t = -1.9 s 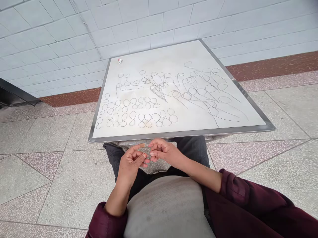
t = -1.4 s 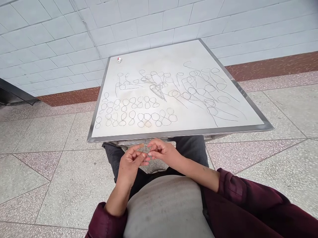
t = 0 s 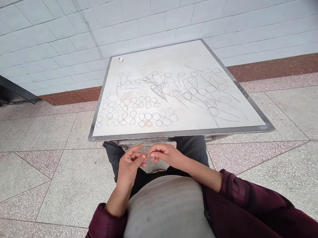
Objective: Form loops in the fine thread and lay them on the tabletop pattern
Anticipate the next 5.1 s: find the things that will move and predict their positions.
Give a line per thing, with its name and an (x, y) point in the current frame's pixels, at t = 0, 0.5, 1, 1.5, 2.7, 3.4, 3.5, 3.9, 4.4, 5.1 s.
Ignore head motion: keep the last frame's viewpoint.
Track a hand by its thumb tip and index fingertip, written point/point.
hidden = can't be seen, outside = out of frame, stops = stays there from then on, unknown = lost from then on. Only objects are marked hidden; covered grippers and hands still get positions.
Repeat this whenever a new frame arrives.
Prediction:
left hand: (146, 154)/(143, 147) (147, 154)/(143, 146) (147, 155)/(144, 146) (149, 155)/(145, 147) (147, 159)/(142, 146) (147, 162)/(140, 147) (146, 161)/(139, 147) (147, 161)/(142, 147) (143, 155)/(140, 146) (137, 156)/(137, 147)
right hand: (150, 154)/(149, 157) (149, 155)/(151, 158) (150, 154)/(147, 155) (150, 153)/(151, 156) (148, 156)/(150, 155) (149, 154)/(148, 156) (150, 154)/(148, 154) (148, 153)/(148, 153) (146, 151)/(146, 151) (144, 149)/(145, 149)

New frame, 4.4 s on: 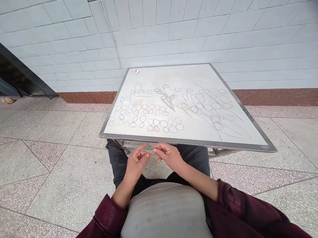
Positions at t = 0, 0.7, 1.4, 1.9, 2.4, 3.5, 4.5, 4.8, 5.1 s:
left hand: (150, 154)/(147, 146) (145, 154)/(145, 147) (147, 157)/(143, 147) (147, 156)/(146, 149) (148, 153)/(144, 146) (151, 154)/(147, 148) (153, 157)/(148, 147) (153, 158)/(147, 147) (155, 160)/(150, 147)

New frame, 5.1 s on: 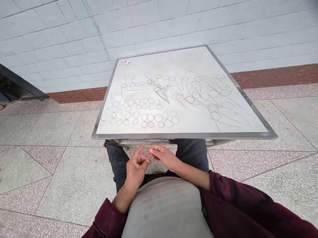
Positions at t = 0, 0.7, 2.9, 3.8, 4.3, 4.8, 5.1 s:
right hand: (149, 150)/(149, 154) (148, 149)/(146, 150) (122, 115)/(122, 120) (157, 163)/(154, 165) (157, 151)/(153, 152) (217, 122)/(217, 123) (215, 122)/(213, 124)

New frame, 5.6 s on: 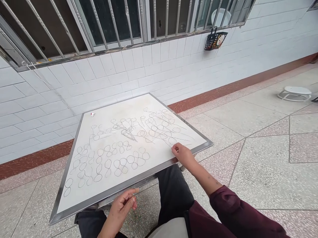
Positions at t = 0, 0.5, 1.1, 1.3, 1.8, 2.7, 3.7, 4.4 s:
thin dark thread strand: (173, 147) (170, 148) (143, 165) (137, 169) (131, 183) (129, 188) (129, 191) (126, 196)
left hand: (135, 198)/(140, 191) (138, 175)/(140, 170) (136, 179)/(140, 173) (134, 182)/(139, 176) (129, 190)/(126, 181) (128, 190)/(122, 175) (126, 193)/(123, 178) (124, 192)/(121, 180)
right hand: (174, 150)/(174, 151) (170, 150)/(171, 152) (144, 169)/(142, 162) (137, 169)/(135, 166) (132, 181)/(134, 181) (130, 187)/(132, 185) (136, 187)/(126, 185) (132, 198)/(124, 197)

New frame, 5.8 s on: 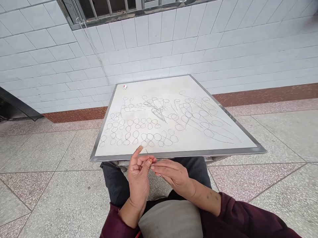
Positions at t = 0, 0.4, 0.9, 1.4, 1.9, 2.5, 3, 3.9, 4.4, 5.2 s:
thin dark thread strand: (151, 162) (152, 164) (152, 164) (151, 163) (152, 164) (151, 166) (152, 168) (153, 165) stops
left hand: (149, 159)/(141, 147) (148, 159)/(138, 148) (145, 160)/(132, 146) (148, 165)/(142, 149) (148, 167)/(146, 149) (148, 168)/(144, 149) (148, 168)/(143, 152) (150, 169)/(148, 156) (150, 167)/(147, 153) (147, 167)/(147, 153)
right hand: (157, 173)/(151, 167) (160, 172)/(153, 167) (162, 166)/(158, 166) (159, 165)/(151, 164) (157, 166)/(151, 167) (155, 167)/(152, 171) (154, 167)/(155, 170) (156, 165)/(156, 169) (156, 164)/(156, 168) (155, 166)/(153, 167)

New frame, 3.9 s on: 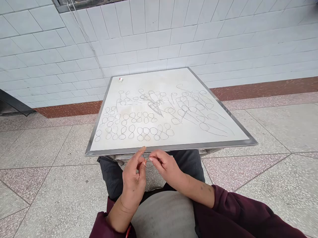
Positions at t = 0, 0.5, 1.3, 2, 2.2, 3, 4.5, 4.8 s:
right hand: (151, 158)/(151, 162) (151, 158)/(151, 161) (150, 160)/(148, 160) (150, 159)/(146, 157) (150, 159)/(147, 158) (157, 148)/(157, 151) (152, 151)/(147, 151) (153, 152)/(152, 155)

